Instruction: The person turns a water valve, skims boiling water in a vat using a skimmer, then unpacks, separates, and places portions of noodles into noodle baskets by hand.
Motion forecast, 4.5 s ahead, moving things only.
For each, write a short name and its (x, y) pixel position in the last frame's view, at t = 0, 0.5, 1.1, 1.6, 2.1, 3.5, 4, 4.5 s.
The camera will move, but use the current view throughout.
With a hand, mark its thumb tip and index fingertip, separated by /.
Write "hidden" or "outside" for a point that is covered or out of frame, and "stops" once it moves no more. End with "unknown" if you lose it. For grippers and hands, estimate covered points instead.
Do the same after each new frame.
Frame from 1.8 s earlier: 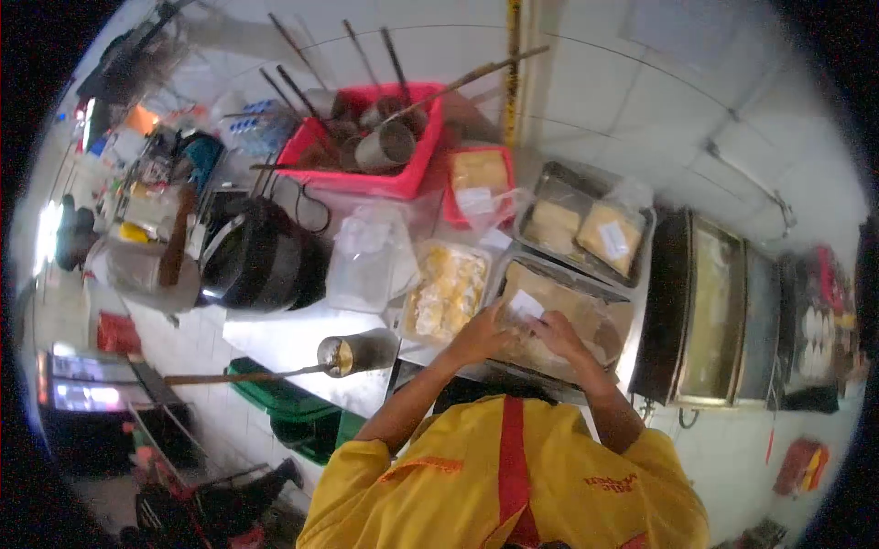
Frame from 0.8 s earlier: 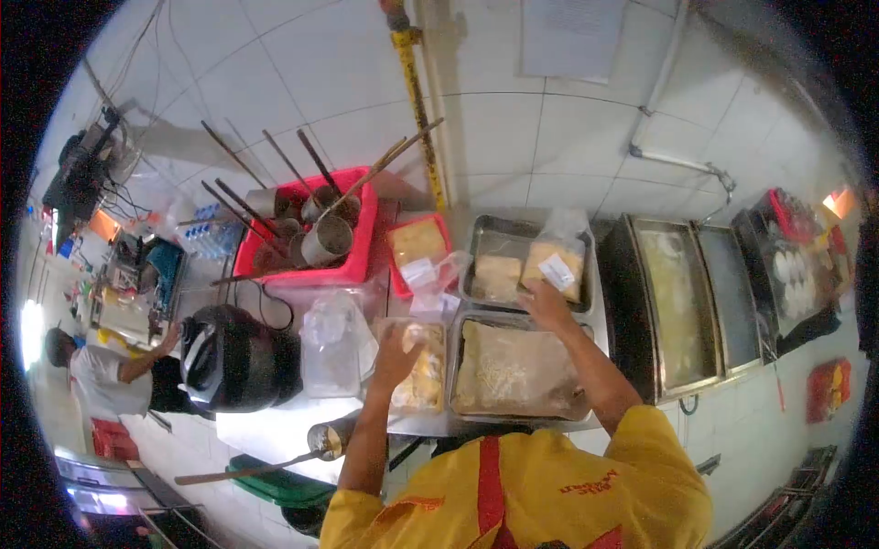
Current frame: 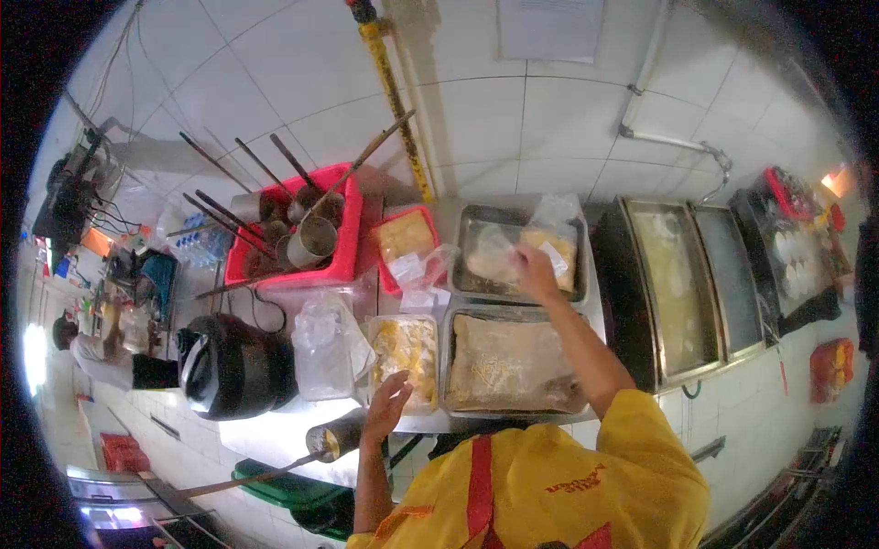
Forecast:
clear plastic noodle bag: (494, 258) (484, 293) (489, 368) (511, 399) (535, 390) (469, 221) (502, 268) (502, 268)
left hand: (409, 388)/(406, 375) (443, 360)/(427, 317) (488, 365)/(502, 368) (513, 395)/(522, 396) (535, 378)/(542, 383) (487, 245)/(468, 241) (538, 347)/(535, 332) (549, 370)/(556, 350)
right hand: (512, 255)/(514, 254) (530, 266)/(507, 258) (513, 362)/(500, 358) (534, 407)/(524, 394) (565, 397)/(562, 415) (591, 375)/(582, 381) (544, 367)/(547, 350) (563, 379)/(576, 352)

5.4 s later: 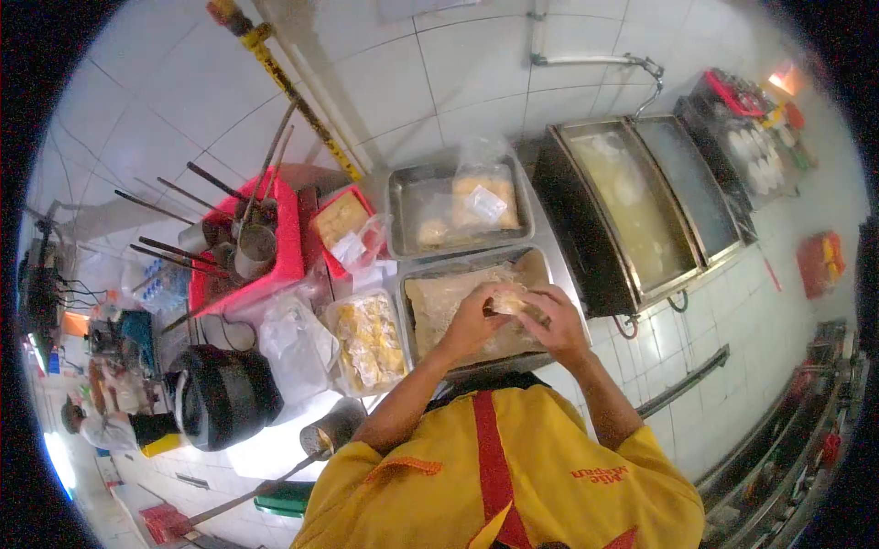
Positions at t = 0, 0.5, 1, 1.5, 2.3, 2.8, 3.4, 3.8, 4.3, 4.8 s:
portion of yellow noodles: (505, 302) (516, 296) (493, 288) (470, 288) (456, 332) (448, 331) (450, 317) (475, 320) (461, 328) (458, 350)
left hand: (511, 316)/(511, 287) (507, 307)/(508, 291) (492, 293)/(487, 278) (456, 288)/(469, 291) (438, 312)/(453, 313) (428, 308)/(451, 306) (430, 301)/(445, 312) (458, 300)/(477, 307) (453, 299)/(472, 305) (437, 308)/(458, 311)
right hand: (523, 317)/(527, 299) (529, 314)/(532, 290) (519, 319)/(519, 294) (473, 300)/(477, 279) (454, 309)/(457, 308) (450, 326)/(455, 308) (454, 319)/(455, 302) (461, 302)/(473, 302) (460, 311)/(461, 293) (448, 322)/(447, 326)

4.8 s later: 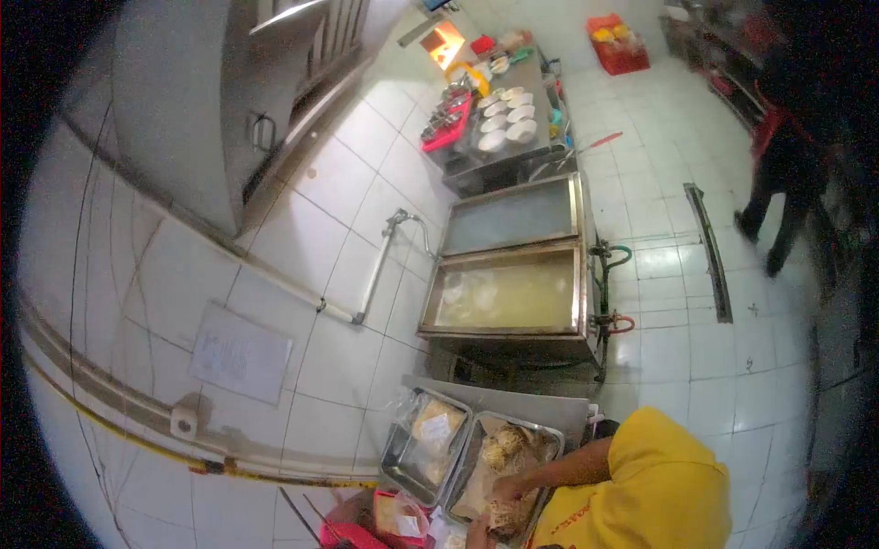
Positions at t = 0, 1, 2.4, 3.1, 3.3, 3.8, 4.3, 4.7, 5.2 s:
portion of yellow noodles: (503, 515) (491, 501) hidden (473, 511) (445, 537) (469, 514) (489, 512) (499, 506) (479, 506)
left hand: (461, 511)/(478, 498) (465, 526)/(479, 513) (531, 419)/(528, 417) (451, 491)/(457, 471) outside/(431, 535) (437, 532)/(452, 507) (478, 519)/(486, 509) (487, 517)/(492, 515) (471, 525)/(481, 514)
right hand: (488, 505)/(496, 506) (486, 489)/(476, 499) (620, 365)/(604, 378) (597, 394)/(582, 405) (539, 463)/(534, 469) (484, 496)/(479, 484) (475, 499)/(474, 505) (492, 496)/(488, 489) (468, 494)/(469, 497)

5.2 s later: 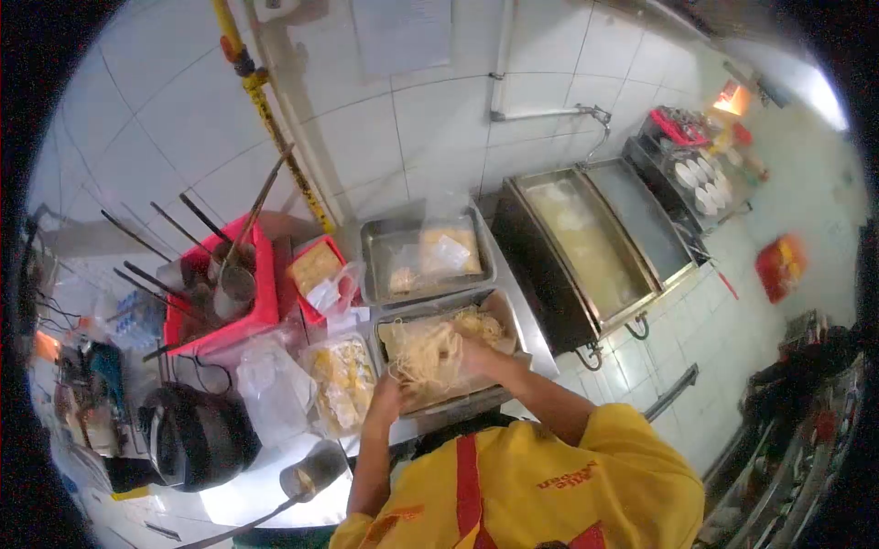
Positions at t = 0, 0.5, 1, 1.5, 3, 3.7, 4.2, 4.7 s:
portion of yellow noodles: (427, 357) (443, 354) (438, 369) (433, 364) (425, 351) (427, 328) (414, 318) (414, 294)
left hand: (399, 364)/(411, 362) (392, 360)/(412, 357) (404, 366)/(421, 360) (413, 371)/(419, 365) (402, 347)/(410, 341) (442, 357)/(426, 337) (428, 356)/(414, 338) (432, 368)/(421, 359)
right hand: (441, 340)/(430, 341) (450, 329)/(426, 334) (439, 371)/(425, 350) (453, 361)/(449, 341) (440, 363)/(433, 348) (414, 310)/(407, 294) (411, 286)/(394, 271) (375, 258)/(360, 247)

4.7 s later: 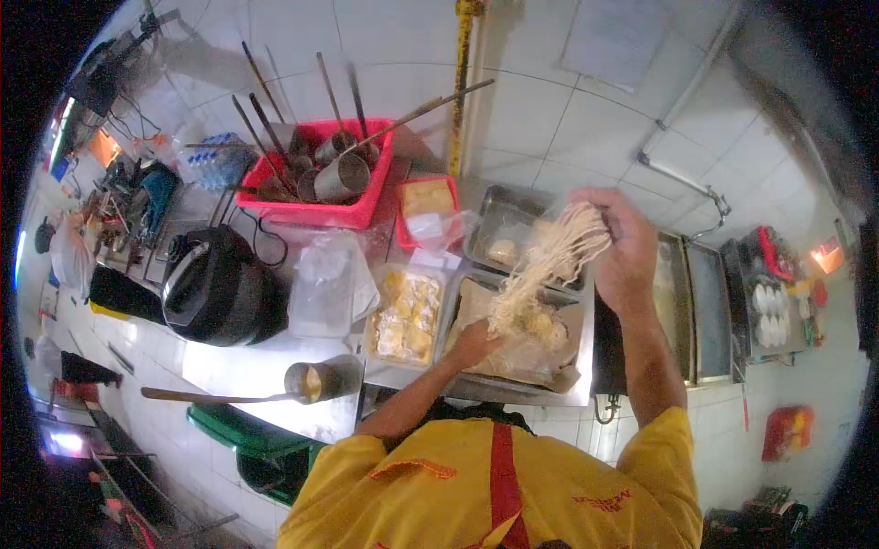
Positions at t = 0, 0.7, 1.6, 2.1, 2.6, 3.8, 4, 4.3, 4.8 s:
portion of yellow noodles: (548, 265) (594, 248) (590, 266) (511, 315) (506, 314) (538, 300) (545, 297) (547, 291) (490, 336)
left hand: (504, 340)/(495, 327) (498, 363)/(494, 342) (511, 342)/(507, 323) (493, 338)/(499, 324) (509, 328)/(514, 305) (527, 340)/(525, 303) (526, 337)/(525, 300) (514, 340)/(514, 304) (442, 315)/(436, 294)
right hand: (581, 214)/(572, 198) (648, 177)/(635, 155) (639, 201)/(634, 186) (537, 298)/(527, 281) (521, 324)/(519, 298) (555, 247)/(558, 243) (562, 230)/(564, 230) (566, 229)/(568, 229) (481, 354)/(496, 316)

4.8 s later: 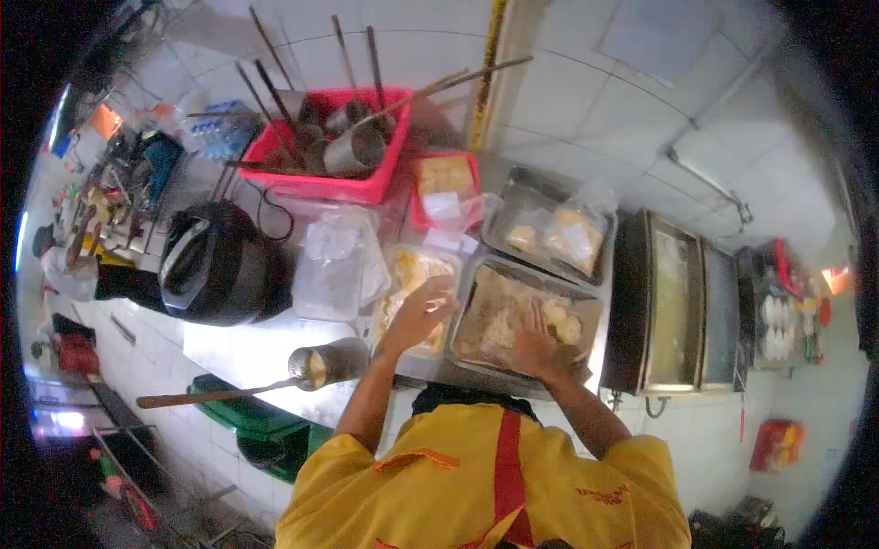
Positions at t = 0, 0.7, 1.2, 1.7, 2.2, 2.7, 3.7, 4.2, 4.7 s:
portion of yellow noodles: (505, 329) (529, 314) (609, 237) (500, 344) (501, 369) (409, 381) (342, 348) stops
long-handled metal noodle basket: (354, 152) (351, 145) (383, 162) (508, 355) (507, 374) (408, 383) (343, 349) stops
yellow wonton: hidden hidden hidden hidden hidden hidden (410, 305) (366, 308) (343, 344)
left hand: (459, 308)/(453, 284) (416, 105)/(416, 98) (332, 103)/(328, 90) (504, 293)/(506, 294) (514, 327)/(520, 318) (346, 376)/(362, 373) (284, 361)/(300, 357) (294, 393)/(281, 384) (295, 404)/(307, 394)
right hand: (495, 348)/(513, 309) (524, 315)/(540, 304) (636, 219)/(632, 205) (501, 357)/(499, 342) (505, 295)/(486, 309) (488, 314)/(470, 319) (407, 318)/(402, 311) (366, 308)/(366, 301) (364, 345)/(359, 332)

